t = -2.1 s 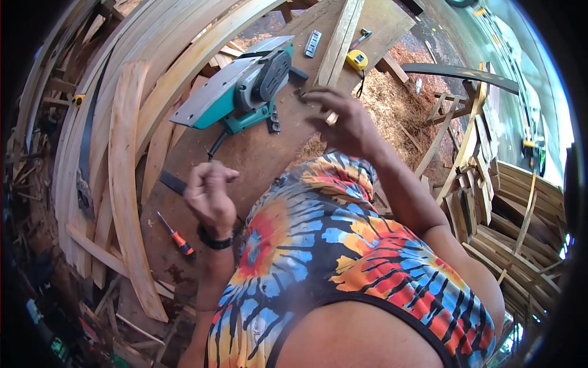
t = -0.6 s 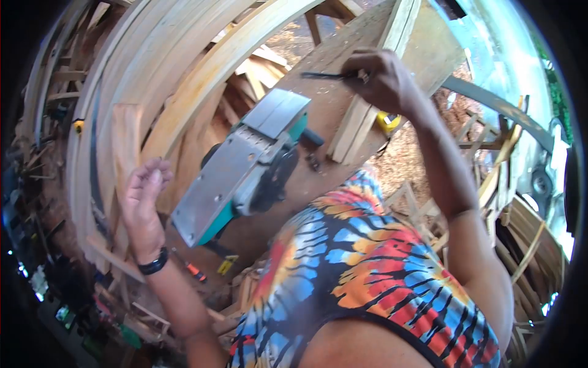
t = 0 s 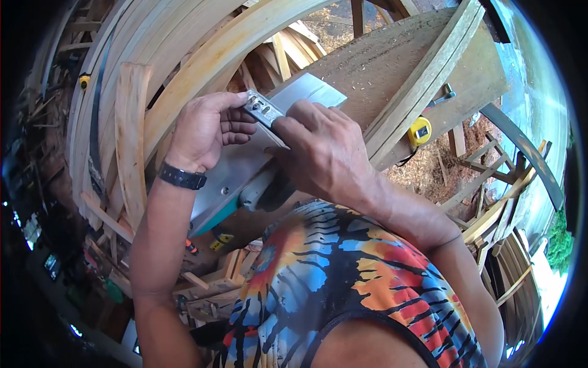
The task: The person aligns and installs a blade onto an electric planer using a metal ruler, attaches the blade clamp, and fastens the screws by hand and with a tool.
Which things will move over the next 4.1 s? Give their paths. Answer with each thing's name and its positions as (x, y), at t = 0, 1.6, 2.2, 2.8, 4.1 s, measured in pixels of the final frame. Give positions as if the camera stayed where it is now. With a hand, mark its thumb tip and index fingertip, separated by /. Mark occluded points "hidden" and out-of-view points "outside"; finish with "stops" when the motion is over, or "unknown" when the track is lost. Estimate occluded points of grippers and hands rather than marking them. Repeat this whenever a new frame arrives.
silver planer blade: (267, 114) hidden (274, 151) hidden (268, 122)
left hand: (241, 91)/(247, 103) (179, 170)/(193, 168) (214, 118)/(223, 115) (238, 128)/(260, 123) (243, 108)/(251, 107)

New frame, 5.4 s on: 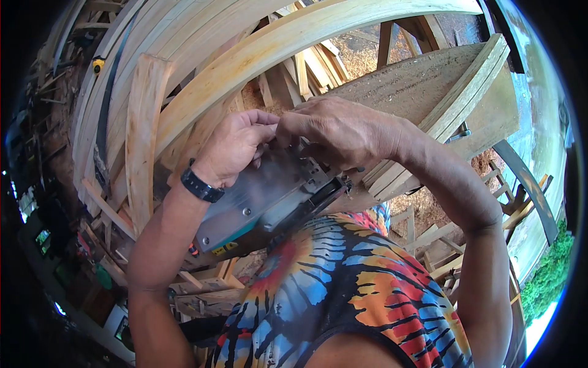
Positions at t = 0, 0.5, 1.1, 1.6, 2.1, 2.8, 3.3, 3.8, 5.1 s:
left hand: (271, 128)/(281, 127) (270, 143)/(269, 132) (271, 149)/(271, 137) (277, 153)/(277, 141) (278, 161)/(279, 144) (289, 181)/(280, 143) (297, 209)/(290, 141) (294, 210)/(284, 142) (294, 212)/(289, 149)
right hand: (312, 151)/(286, 132) (304, 146)/(282, 137) (302, 149)/(285, 141) (308, 146)/(284, 135) (311, 146)/(287, 136) (311, 146)/(293, 139) (315, 146)/(298, 135) (311, 150)/(296, 138) (307, 148)/(284, 136)

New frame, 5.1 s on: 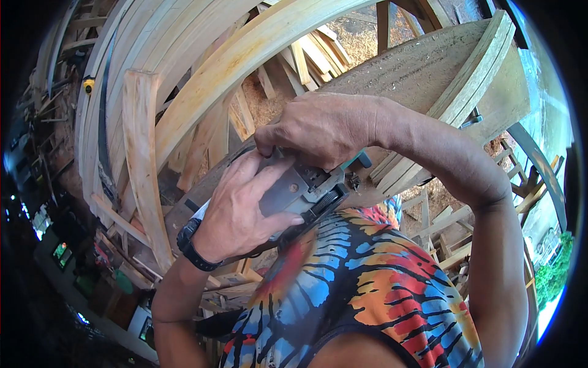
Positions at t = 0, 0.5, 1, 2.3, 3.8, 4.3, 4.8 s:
silver planer blade: (309, 172) (308, 172) (307, 174) (309, 175) (294, 162) (301, 167) (310, 175)
left hand: (295, 223)/(284, 157) (292, 219)/(290, 158) (292, 221)/(289, 161) (286, 222)/(271, 155) (266, 147)/(267, 139) (272, 141)/(279, 148) (271, 142)/(280, 145)
right hand: (303, 155)/(277, 144) (302, 155)/(279, 141) (299, 156)/(275, 140) (300, 158)/(280, 143) (286, 154)/(261, 146) (292, 153)/(266, 144) (290, 157)/(267, 141)

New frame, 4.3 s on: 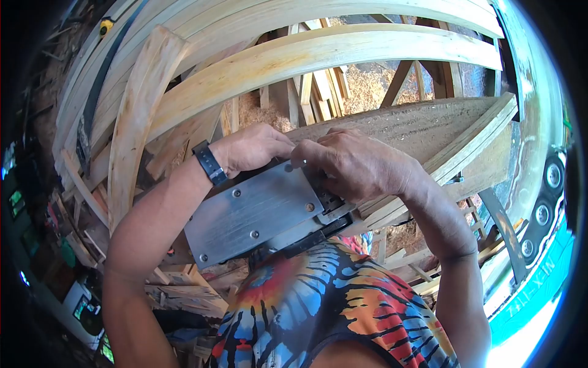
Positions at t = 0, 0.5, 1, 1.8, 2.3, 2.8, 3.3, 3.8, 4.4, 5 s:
teal electric planer: (280, 202) (278, 202) (294, 197) (294, 197) (288, 196) (297, 203) (303, 200) (303, 190) (303, 193) (314, 190)
silver planer blade: (322, 189) (310, 199) (306, 200) hidden hidden hidden hidden (301, 183) stops
left hand: (293, 155)/(295, 164) (292, 156)/(296, 161) (314, 225)/(319, 209) (321, 244)/(336, 218) (326, 242)/(327, 202) (323, 246)/(323, 188) (326, 248)/(323, 191) (323, 252)/(320, 190) (317, 249)/(323, 191) (323, 218)/(313, 160)
right hand: (324, 175)/(301, 159) (316, 178)/(299, 156) (327, 174)/(308, 159) (325, 177)/(307, 159) (323, 178)/(306, 160) (321, 178)/(308, 161) (337, 178)/(323, 157) (371, 200)/(373, 190) (349, 241)/(347, 221) (350, 238)/(347, 221)

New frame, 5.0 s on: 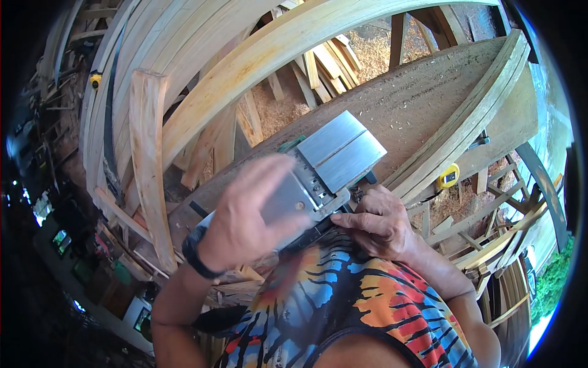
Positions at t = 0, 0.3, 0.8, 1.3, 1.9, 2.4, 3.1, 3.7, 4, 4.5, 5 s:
teal electric planer: (292, 191) (288, 194) (302, 226) (324, 243) (318, 235) (316, 233) (314, 231) (317, 239) (299, 231) (267, 214) (268, 203)
silver planer blade: (309, 180) (309, 180) (309, 180) (309, 180) (325, 190) (337, 208) (356, 237) (338, 315) (338, 315) (338, 315) hidden
black blade clamp with holes: hidden hidden hidden hidden hidden hidden hidden hidden hidden (322, 211) (311, 205)
left hand: (306, 218)/(288, 160) (282, 167)/(277, 156) (303, 214)/(291, 183) (330, 238)/(303, 210) (324, 199)/(310, 199) (322, 199)/(305, 197) (321, 198)/(300, 196) (331, 226)/(314, 206) (299, 220)/(296, 193) (244, 207)/(256, 184) (239, 192)/(252, 183)
right hand: (349, 231)/(337, 216) (347, 228)/(338, 217) (361, 245)/(358, 229) (366, 258)/(366, 235) (360, 260)/(366, 229) (357, 260)/(360, 230) (355, 258)/(358, 226) (376, 243)/(384, 219) (384, 226)/(387, 208) (348, 207)/(349, 205) (313, 194)/(311, 183)

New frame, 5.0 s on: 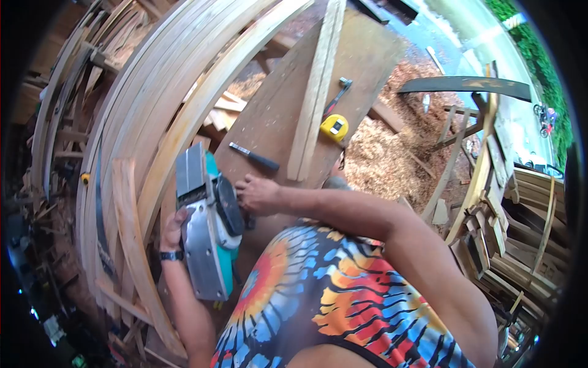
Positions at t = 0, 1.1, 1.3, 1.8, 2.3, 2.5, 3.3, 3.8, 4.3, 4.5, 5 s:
teal electric planer: (210, 221) (217, 175) (226, 169) (225, 168) (224, 172) (221, 173) (218, 193) (221, 203) (226, 198) (226, 198) (218, 203)
black blade clamp with holes: (247, 216) (302, 147) (375, 95) (374, 91) (374, 96) (371, 101) (373, 111) (293, 123) (248, 151) (238, 149) (211, 175)
left hand: (181, 210)/(196, 211) (276, 142)/(265, 142) (276, 142)/(265, 143) (262, 143)/(252, 145) (249, 147)/(241, 149) (244, 148)/(237, 151) (219, 173)/(217, 177) (205, 185)/(207, 185) (206, 180)/(203, 193) (209, 183)/(200, 194) (201, 190)/(190, 175)
right hand: (246, 208)/(244, 202) (319, 154)/(313, 143) (370, 103)/(368, 96) (377, 97)/(374, 92) (378, 102)/(376, 100) (381, 103)/(374, 101) (375, 108)/(375, 92) (285, 129)/(290, 121) (270, 148)/(263, 137) (254, 166)/(244, 144) (229, 172)/(211, 166)

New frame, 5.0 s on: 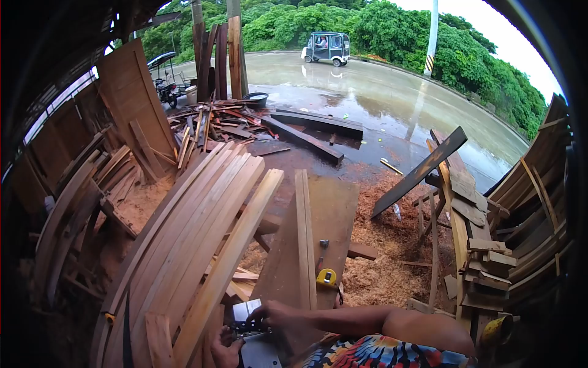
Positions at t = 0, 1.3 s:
left hand: (241, 338)/(229, 328) (229, 328)/(229, 331)
right hand: (262, 323)/(247, 321) (263, 315)/(259, 315)

